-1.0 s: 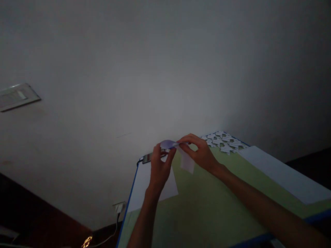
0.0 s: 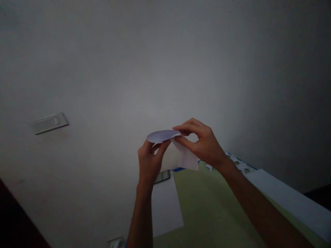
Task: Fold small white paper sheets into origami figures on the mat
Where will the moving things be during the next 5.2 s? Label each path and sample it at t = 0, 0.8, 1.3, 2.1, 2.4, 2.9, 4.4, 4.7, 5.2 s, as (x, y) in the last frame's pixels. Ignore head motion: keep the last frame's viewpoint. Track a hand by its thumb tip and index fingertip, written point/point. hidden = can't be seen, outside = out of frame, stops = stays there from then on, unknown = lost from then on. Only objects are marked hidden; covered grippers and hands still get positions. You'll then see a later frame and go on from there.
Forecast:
folded white paper sheet: (176, 143) (173, 142) (172, 141) (176, 137) (178, 150) (179, 162) (178, 147) stops
left hand: (170, 142)/(165, 136) (174, 147)/(168, 136) (173, 145)/(169, 138) (175, 145)/(164, 131) (168, 142)/(159, 133) (157, 136)/(158, 133) (168, 141)/(163, 136) (172, 143)/(166, 138) (175, 147)/(169, 140)
right hand: (176, 137)/(172, 129) (181, 139)/(175, 136) (183, 142)/(177, 138) (187, 135)/(182, 134) (178, 146)/(179, 146) (177, 152)/(179, 153) (177, 138)/(178, 138) (180, 135)/(182, 135) (178, 136)/(181, 136)

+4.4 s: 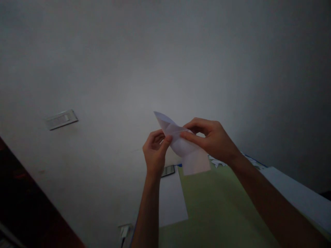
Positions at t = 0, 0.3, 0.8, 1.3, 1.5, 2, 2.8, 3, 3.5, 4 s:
folded white paper sheet: (182, 143) (183, 142) (184, 141) (181, 138) (182, 138) (184, 145) (182, 155) stops
left hand: (171, 137)/(166, 132) (175, 139)/(170, 134) (178, 143)/(172, 135) (168, 138)/(163, 136) (167, 137)/(165, 137) (173, 142)/(166, 130) (159, 132)/(161, 130) (156, 131)/(159, 127) (152, 130)/(157, 128) (151, 131)/(152, 129)
right hand: (180, 134)/(181, 134) (184, 131)/(186, 130) (182, 132)/(185, 132) (183, 131)/(187, 132) (184, 131)/(189, 133) (182, 139)/(185, 139) (180, 145)/(184, 146) stops

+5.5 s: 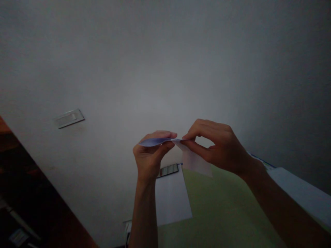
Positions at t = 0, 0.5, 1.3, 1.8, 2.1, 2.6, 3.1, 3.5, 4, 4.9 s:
folded white paper sheet: (180, 146) (176, 148) (178, 153) (182, 154) (181, 145) (179, 136) (173, 150) (169, 139) (169, 133) (183, 123)
left hand: (175, 143)/(168, 137) (170, 150)/(165, 141) (142, 135)/(146, 133) (144, 134)/(148, 135) (143, 133)/(145, 133) (126, 133)/(159, 135) (178, 140)/(179, 141) (172, 133)/(170, 132) (172, 132)/(169, 129) (186, 139)/(188, 137)
right hand: (185, 143)/(186, 146) (184, 145)/(185, 146) (183, 148)/(187, 152) (184, 149)/(189, 151) (187, 142)/(189, 146) (201, 136)/(196, 139) (189, 141)/(187, 140) (185, 131)/(184, 142) (182, 134)/(183, 137) (195, 118)/(194, 125)

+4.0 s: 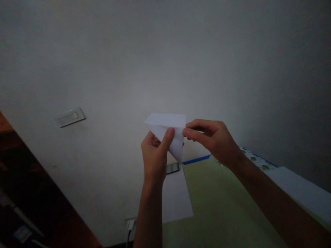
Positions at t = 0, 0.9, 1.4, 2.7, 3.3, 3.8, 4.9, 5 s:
folded white paper sheet: (170, 132) (185, 121) (188, 116) (188, 113) (180, 119) (164, 130) (166, 137) (164, 139)
left hand: (173, 130)/(170, 127) (187, 137)/(189, 136) (192, 142)/(189, 142) (190, 134)/(188, 146) (170, 126)/(176, 139) (151, 128)/(164, 133) (147, 131)/(158, 137) (145, 132)/(155, 140)
right hand: (184, 132)/(184, 135) (196, 116)/(196, 123) (203, 112)/(201, 118) (203, 109)/(200, 115) (192, 115)/(191, 121) (176, 130)/(176, 137) (178, 136)/(179, 142) (176, 138)/(178, 143)

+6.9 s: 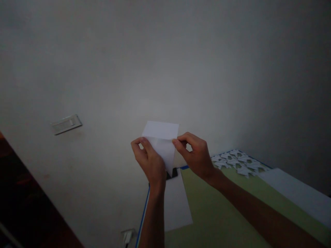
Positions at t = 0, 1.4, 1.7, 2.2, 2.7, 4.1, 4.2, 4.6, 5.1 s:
folded white paper sheet: (162, 140) (169, 127) (169, 136) (186, 150) (189, 162) (184, 173) (183, 173) (182, 161) (174, 143)
left hand: (143, 138)/(147, 142) (165, 136)/(167, 143) (166, 135)/(165, 143) (155, 137)/(162, 135) (165, 140)/(164, 140) (161, 138)/(163, 144) (160, 138)/(162, 144) (166, 138)/(168, 145) (174, 138)/(178, 132)
right hand: (174, 142)/(176, 148) (181, 133)/(182, 137) (181, 145)/(181, 132) (185, 138)/(183, 138) (184, 148)/(184, 149) (177, 151)/(178, 153) (177, 151)/(177, 153) (178, 143)/(176, 137) (177, 146)/(173, 131)

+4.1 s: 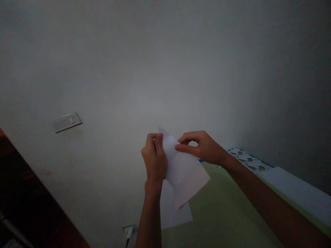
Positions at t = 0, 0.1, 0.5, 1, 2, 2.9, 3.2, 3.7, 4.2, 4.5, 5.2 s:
folded white paper sheet: (183, 169) (182, 169) (181, 158) (174, 140) (181, 141) (186, 154) (185, 158) (188, 155) (184, 154) stops
left hand: (160, 135)/(162, 141) (159, 135)/(162, 141) (165, 135)/(167, 142) (174, 134)/(177, 129) (178, 145)/(179, 142) (180, 150)/(181, 157) (180, 149)/(182, 147) (187, 152)/(188, 146) (176, 142)/(183, 142) (159, 130)/(183, 131) (178, 138)/(179, 131)
right hand: (176, 147)/(177, 150) (176, 147)/(176, 150) (177, 140)/(176, 134) (176, 142)/(172, 128) (188, 132)/(187, 127) (190, 144)/(187, 136) (193, 142)/(188, 143) (192, 140)/(179, 137) (179, 141)/(181, 115) (178, 141)/(183, 111) (184, 127)/(185, 113)

